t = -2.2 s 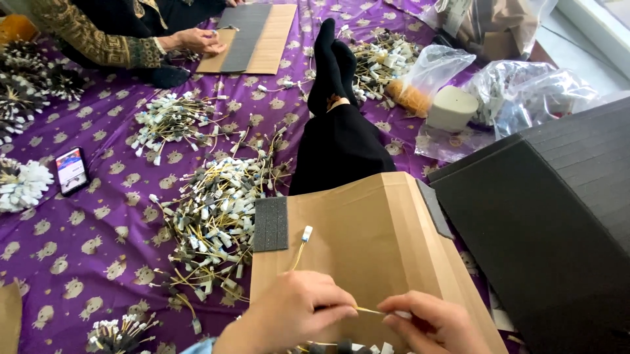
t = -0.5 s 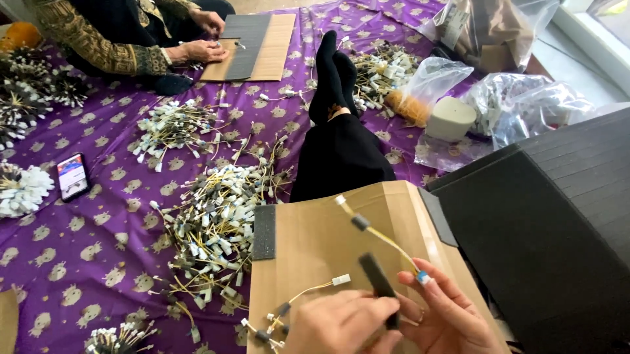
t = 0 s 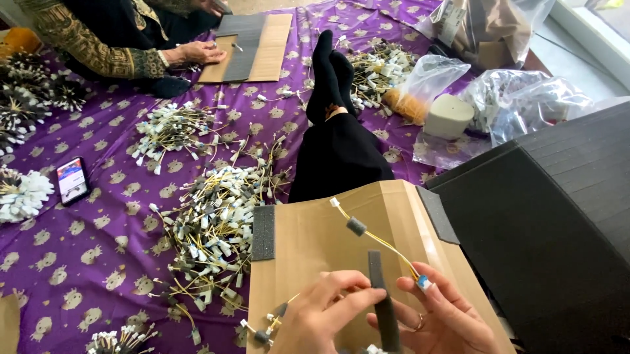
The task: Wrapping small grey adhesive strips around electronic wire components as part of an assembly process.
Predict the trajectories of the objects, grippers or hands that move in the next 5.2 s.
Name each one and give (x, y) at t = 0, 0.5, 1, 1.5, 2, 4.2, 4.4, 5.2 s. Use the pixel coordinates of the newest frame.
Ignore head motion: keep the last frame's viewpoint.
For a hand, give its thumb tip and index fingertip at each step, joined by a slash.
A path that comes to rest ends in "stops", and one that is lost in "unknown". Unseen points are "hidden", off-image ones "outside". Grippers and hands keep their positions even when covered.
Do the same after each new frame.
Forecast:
yellow wire with white connectors: (383, 242) (377, 242) (353, 278) (351, 276) (352, 276) hidden (340, 318) (357, 313)
grey adhesive foam strip: (383, 300) (356, 292) (383, 319) (382, 320) (383, 321) (363, 272) (360, 286) (376, 304)
left hand: (375, 327)/(380, 300) (347, 291)/(356, 289) (388, 312)/(378, 316) (388, 310)/(381, 316) (388, 313)/(380, 321) (360, 295)/(351, 307) (357, 300)/(359, 305) (389, 330)/(383, 315)
right hand: (436, 289)/(412, 264) (426, 288)/(415, 274) (406, 326)/(406, 302) (408, 327)/(406, 306) (407, 331)/(407, 312) unknown

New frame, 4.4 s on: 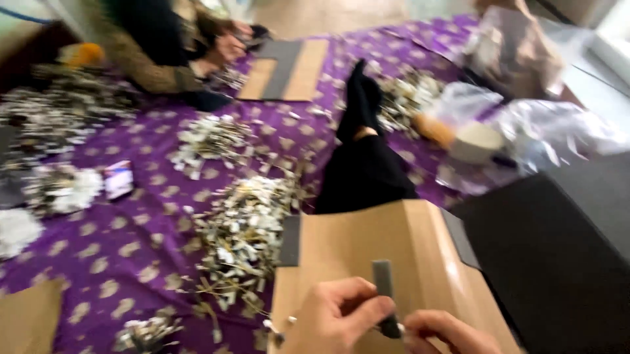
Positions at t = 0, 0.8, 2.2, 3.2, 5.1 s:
yellow wire with white connectors: (364, 325) (389, 318) (381, 332) (386, 339) outside
grey adhesive foam strip: (385, 295) (400, 312) (401, 333) (408, 336) outside
left hand: (383, 307)/(384, 312) (415, 337)/(409, 322) (421, 352)/(420, 337) (412, 353)/(417, 326) outside
right hand: (411, 341)/(411, 331) (419, 342)/(417, 319) (425, 351)/(418, 328) (430, 349)/(423, 332) unknown

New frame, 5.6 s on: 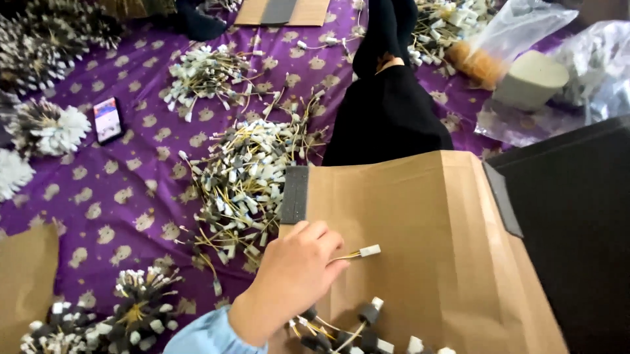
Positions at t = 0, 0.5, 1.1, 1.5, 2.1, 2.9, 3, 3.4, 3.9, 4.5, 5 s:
yellow wire with white connectors: (340, 259) (289, 263) (386, 265) (390, 259) (392, 258) (423, 289) (398, 305) (401, 238) (368, 274) (377, 276) (365, 289)
grey adhesive foam strip: hidden hidden (294, 212) (301, 209) (231, 179) (381, 277) (381, 283) (306, 261) (386, 306) (391, 310) (397, 296)
left hand: (341, 263)/(334, 255) (312, 273)/(315, 268) (314, 238)/(308, 217) (307, 231)/(307, 230) (197, 183)/(200, 182) (363, 273)/(367, 268) (364, 268)/(371, 263) (300, 244)/(308, 253) (393, 303)/(380, 311) (400, 299)/(387, 315) (395, 317)/(391, 299)

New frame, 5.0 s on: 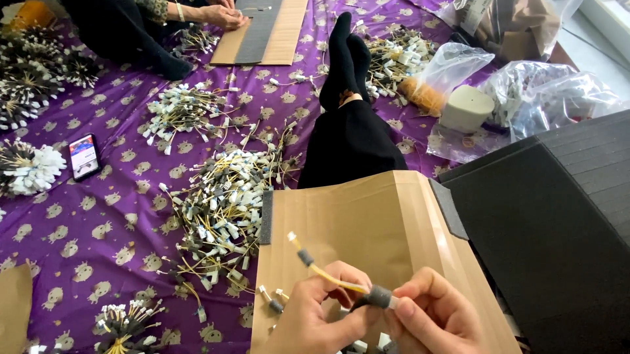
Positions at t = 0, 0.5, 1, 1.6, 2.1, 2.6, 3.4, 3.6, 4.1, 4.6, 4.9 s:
yellow wire with white connectors: (335, 280) (352, 286) (345, 301) (353, 305) (350, 313) (353, 310) (350, 323) (352, 325) (372, 345) hidden hidden
grey adhesive foam strip: (372, 299) (377, 274) (367, 273) (384, 296) (380, 299) (378, 304) (373, 316) (376, 314) (392, 345) hidden hidden
left hand: (370, 317)/(366, 301) (375, 296)/(361, 282) (364, 280)/(364, 245) (389, 327)/(374, 244) (384, 326)/(389, 294) (378, 329)/(388, 294) (381, 339)/(391, 311) (374, 338)/(386, 297) (377, 345)/(386, 322) (230, 271)/(222, 265) (225, 266)/(225, 265)
right hand: (399, 308)/(400, 304) (392, 310)/(391, 294) (384, 318)/(382, 298) (405, 299)/(397, 294) (403, 315)/(397, 295) (403, 318)/(397, 299) (394, 335)/(389, 309) (399, 323)/(393, 304) (397, 335)/(404, 342) (403, 315)/(406, 325) (405, 313)/(408, 321)

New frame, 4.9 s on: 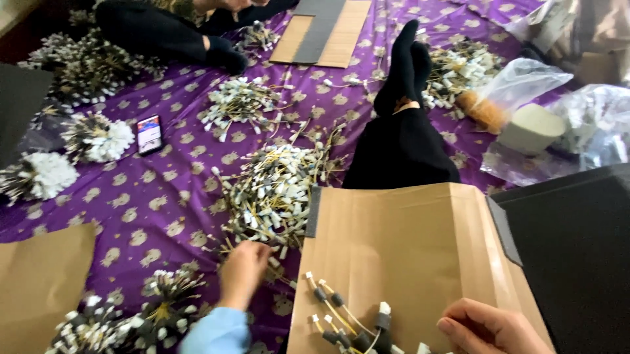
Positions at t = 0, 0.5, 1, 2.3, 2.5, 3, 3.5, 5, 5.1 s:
yellow wire with white connectors: (274, 271) (369, 260) (381, 289) (430, 234) (443, 226) (464, 223) (390, 260) (378, 251) (378, 250)
grey adhesive foam strip: (313, 211) (313, 211) (313, 211) (256, 181) (354, 243) (409, 289) (416, 315) (405, 310) (406, 310)
left hand: (263, 250)/(263, 249) (329, 274)/(333, 279) (341, 290)/(349, 293) (232, 191)/(231, 185) (334, 257)/(341, 251) (397, 278)/(397, 270) (419, 300)/(413, 312) (409, 289)/(407, 301) (411, 289)/(408, 302)
right hand: (444, 327)/(446, 335) (427, 300)/(411, 268) (423, 312)/(403, 311) (460, 279)/(430, 278) (469, 280)/(437, 280) (480, 281)/(451, 296) (452, 297)/(425, 273) (437, 293)/(432, 289) (436, 295)/(432, 291)

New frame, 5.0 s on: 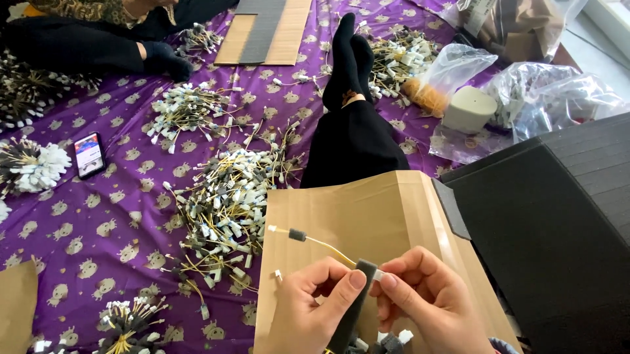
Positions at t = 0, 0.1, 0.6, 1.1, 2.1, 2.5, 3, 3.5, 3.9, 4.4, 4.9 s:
yellow wire with white connectors: (330, 248) (329, 248) (321, 254) (327, 265) (322, 298) (336, 297) (336, 309) (346, 320) (349, 319) (347, 317) (347, 327)
grey adhesive foam strip: (352, 303) (353, 303) (346, 311) (366, 290) (374, 276) (380, 297) (367, 285) (373, 295) (375, 305) (378, 310) (378, 317)
left hand: (360, 282)/(360, 293) (361, 281)/(361, 294) (359, 279)/(355, 298) (369, 301)/(360, 294) (360, 291)/(366, 290) (371, 319)/(376, 275) (374, 323)/(374, 295) (380, 329)/(381, 307) (380, 329)/(387, 302) (374, 333)/(388, 301) (369, 339)/(382, 301)
right hand: (388, 280)/(385, 277) (387, 283)/(384, 279) (369, 309)/(363, 303) (387, 311)/(392, 306) (388, 322)/(387, 308) (397, 313)/(395, 299) (391, 322)/(388, 303) (392, 324)/(388, 311) (397, 321)/(392, 304) (395, 326)/(393, 307) (395, 329)/(396, 315)

